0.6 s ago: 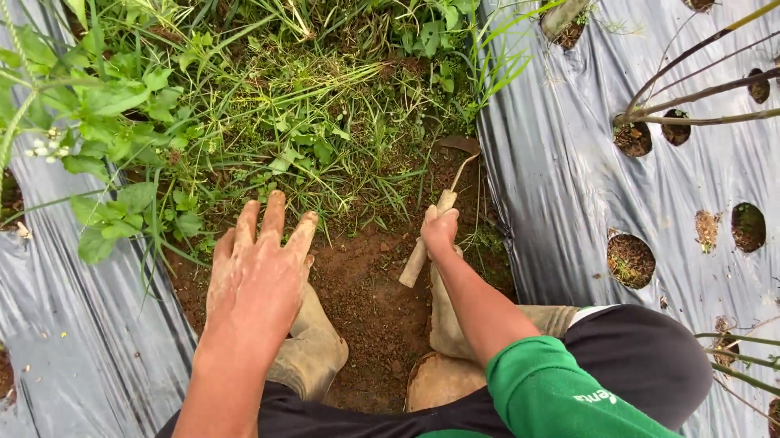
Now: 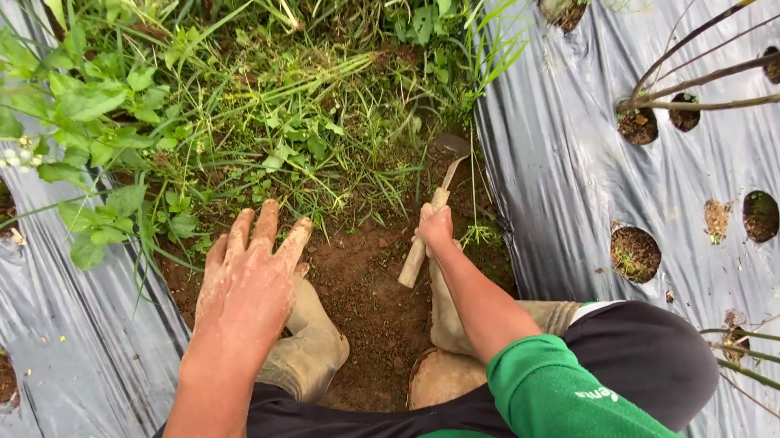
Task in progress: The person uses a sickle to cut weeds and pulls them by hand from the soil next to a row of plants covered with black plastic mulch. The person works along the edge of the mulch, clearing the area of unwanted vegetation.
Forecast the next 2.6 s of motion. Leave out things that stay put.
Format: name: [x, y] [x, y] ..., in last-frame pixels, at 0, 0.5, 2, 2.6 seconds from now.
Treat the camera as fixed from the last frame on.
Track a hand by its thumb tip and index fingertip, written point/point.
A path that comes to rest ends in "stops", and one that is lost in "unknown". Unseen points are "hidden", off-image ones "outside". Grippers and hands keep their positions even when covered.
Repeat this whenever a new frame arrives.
wooden-handled sickle: [439, 200] [435, 203] [402, 252] [422, 172]
left hand: [301, 270]/[304, 223] [308, 275]/[311, 227] [315, 278]/[320, 230] [315, 276]/[319, 230]
right hand: [423, 214]/[434, 215] [423, 213]/[431, 218] [393, 260]/[401, 265] [406, 190]/[415, 186]

